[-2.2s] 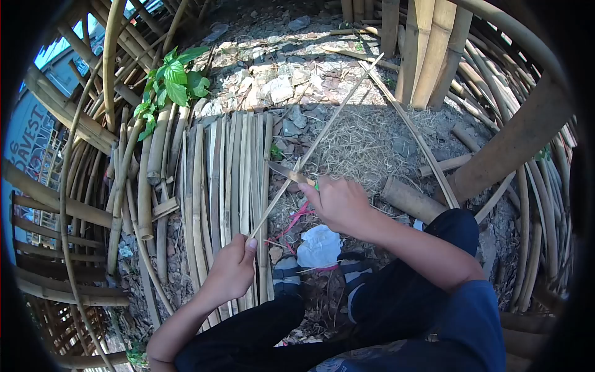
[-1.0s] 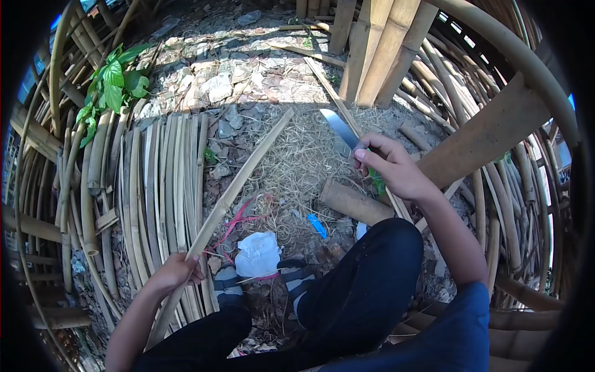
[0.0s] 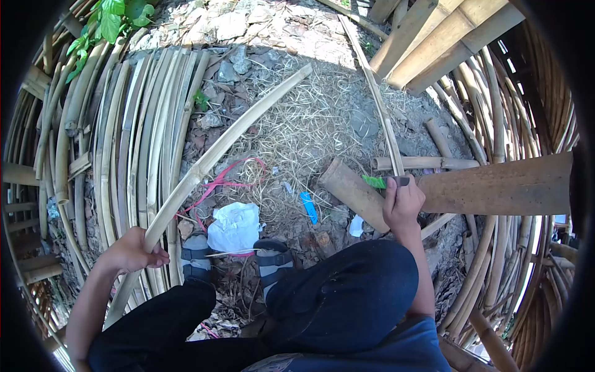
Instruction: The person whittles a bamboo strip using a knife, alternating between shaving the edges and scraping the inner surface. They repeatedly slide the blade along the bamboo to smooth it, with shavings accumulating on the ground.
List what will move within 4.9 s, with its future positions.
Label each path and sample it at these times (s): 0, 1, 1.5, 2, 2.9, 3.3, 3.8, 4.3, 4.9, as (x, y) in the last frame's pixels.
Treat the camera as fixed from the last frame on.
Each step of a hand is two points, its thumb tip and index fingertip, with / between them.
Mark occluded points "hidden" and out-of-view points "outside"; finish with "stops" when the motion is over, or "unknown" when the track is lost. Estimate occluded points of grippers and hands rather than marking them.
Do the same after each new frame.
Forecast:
knife with green handle: (386, 183) (386, 190) (381, 195) (386, 195) (402, 204) (385, 199) (379, 192) (401, 195) (411, 199)
right hand: (391, 179)/(395, 186) (389, 185)/(385, 192) (392, 191)/(391, 195) (397, 193)/(396, 198) (414, 200)/(407, 204) (403, 196)/(403, 199) (396, 200)/(395, 203) (417, 198)/(414, 204) (422, 198)/(420, 205)

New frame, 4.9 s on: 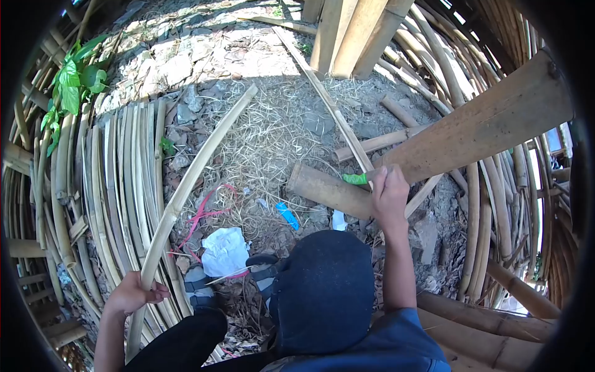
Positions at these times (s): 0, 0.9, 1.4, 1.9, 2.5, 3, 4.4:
flat bamboo strip: (174, 208) (136, 212) hidden hidden (114, 327) (95, 279) (65, 303)
knife with green handle: (367, 178) (409, 178) (83, 215) (117, 179) (191, 104) (256, 62) (90, 320)
left hand: (160, 297)/(160, 289) (137, 286)/(134, 279) unknown
right hand: (378, 173)/(379, 180) (440, 165)/(419, 152) (28, 224)/(69, 188) (127, 229)/(123, 185) (206, 260)/(180, 236) (279, 4)/(232, 18) (87, 328)/(105, 331)

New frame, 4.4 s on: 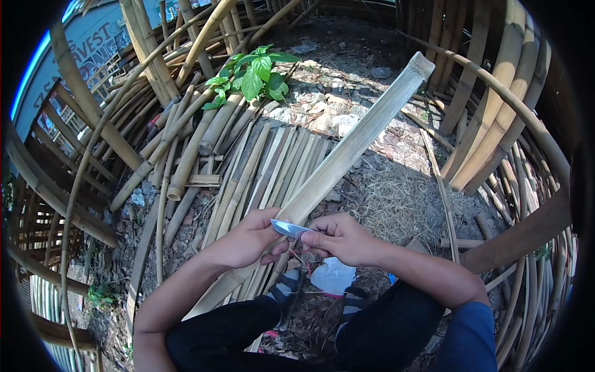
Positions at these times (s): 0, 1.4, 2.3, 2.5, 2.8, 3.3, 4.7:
knife with green handle: (307, 233) (397, 172) (377, 171) (349, 206) (340, 206) (334, 214) (337, 222)
left hand: (289, 228)/(299, 230) (279, 225)/(279, 242) (281, 232)/(280, 246) (286, 234)/(284, 250) (285, 233)/(285, 250) (284, 232)/(283, 249) (295, 241)/(282, 259)
right hand: (302, 236)/(304, 250) (397, 159)/(389, 178) (368, 175)/(366, 198) (347, 206)/(348, 228) (335, 210)/(339, 229) (331, 220)/(340, 238) (334, 221)/(343, 242)

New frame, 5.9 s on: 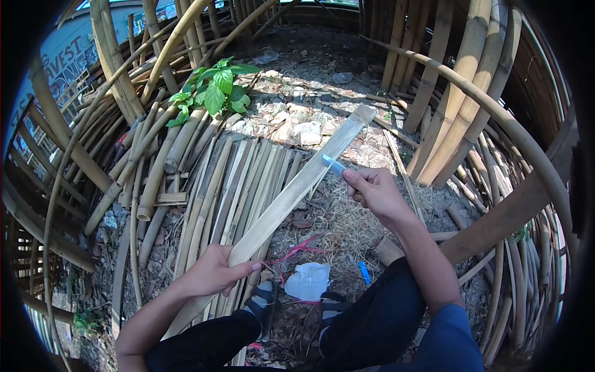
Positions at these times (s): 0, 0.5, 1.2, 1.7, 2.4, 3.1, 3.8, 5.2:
flat bamboo strip: (263, 229) (273, 231) (262, 214) (270, 235) (271, 235) (268, 237) (275, 235) (271, 237)
knife with green handle: (347, 175) (406, 155) (294, 235) (301, 222) (303, 227) (322, 211) (374, 170) (345, 189)
left hand: (260, 266)/(247, 275) (250, 277)/(238, 283) (259, 239)/(254, 220) (267, 255)/(265, 245) (264, 258)/(266, 246) (257, 263)/(257, 252) (250, 273)/(250, 265) (251, 270)/(251, 263)
right hand: (342, 174)/(346, 196) (405, 154)/(399, 168) (293, 234)/(293, 257) (300, 219)/(309, 248) (301, 225)/(314, 255) (322, 208)/(330, 235) (375, 164)/(377, 193) (346, 191)/(357, 208)

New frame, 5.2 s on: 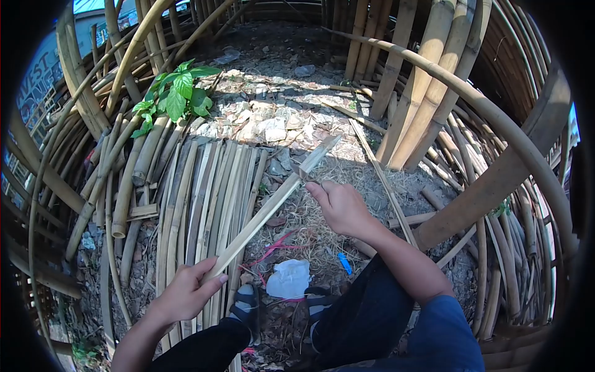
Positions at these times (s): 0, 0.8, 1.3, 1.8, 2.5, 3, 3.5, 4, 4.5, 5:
flat bamboo strip: (240, 242) (239, 241) (238, 240) (243, 240) (253, 242) (238, 230) (219, 232) (219, 235) (208, 240) (213, 236)
knife with green handle: (311, 183) (338, 165) (344, 162) (350, 159) (353, 157) (369, 154) (373, 171) (321, 185) (341, 174) (359, 165)
left hand: (225, 278)/(224, 271) (221, 278)/(223, 273) (222, 276)/(224, 273) (229, 276)/(225, 267) (237, 275)/(241, 270) (222, 265)/(229, 265) (216, 257)/(207, 252) (218, 258)/(207, 250) (211, 257)/(200, 251) (216, 256)/(202, 247)
right hand: (312, 186)/(326, 201) (327, 169)/(342, 178) (333, 161)/(353, 172) (332, 154)/(338, 169) (339, 159)/(342, 162) (362, 155)/(366, 155) (367, 160)/(363, 164) (328, 168)/(315, 189) (354, 200)/(374, 197) (350, 170)/(363, 174)

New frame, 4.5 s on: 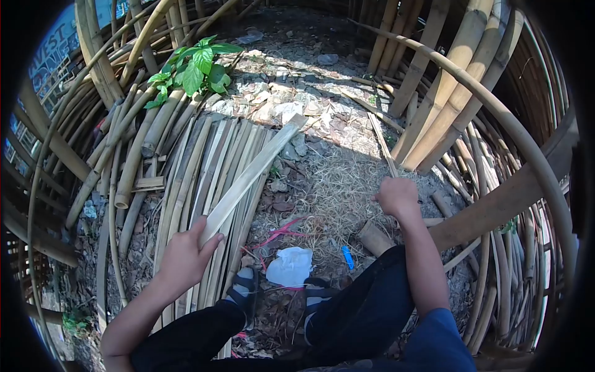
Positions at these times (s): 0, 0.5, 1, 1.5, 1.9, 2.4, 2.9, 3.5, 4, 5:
flat bamboo strip: (216, 219) (222, 215) (240, 222) (250, 225) (236, 215) (240, 220) (220, 197) (266, 212) (265, 216) (278, 216)
knife with green handle: (362, 166) (380, 159) (284, 224) (271, 239) (284, 235) (277, 244) (296, 231) (310, 198) (297, 206) (306, 227)
left hand: (217, 237)/(205, 230) (222, 237)/(208, 225) (246, 248)/(221, 241) (257, 253)/(237, 235) (251, 243)/(228, 231) (255, 240)/(250, 230) (233, 219)/(226, 218) (281, 225)/(279, 221) (276, 241)/(277, 243) (276, 252)/(273, 264)
right hand: (369, 194)/(389, 194) (370, 163)/(382, 169) (280, 229)/(276, 240) (265, 239)/(273, 258) (272, 247)/(274, 249) (265, 257)/(263, 257) (291, 226)/(281, 233) (311, 186)/(310, 188) (324, 179)/(316, 194) (340, 192)/(328, 206)

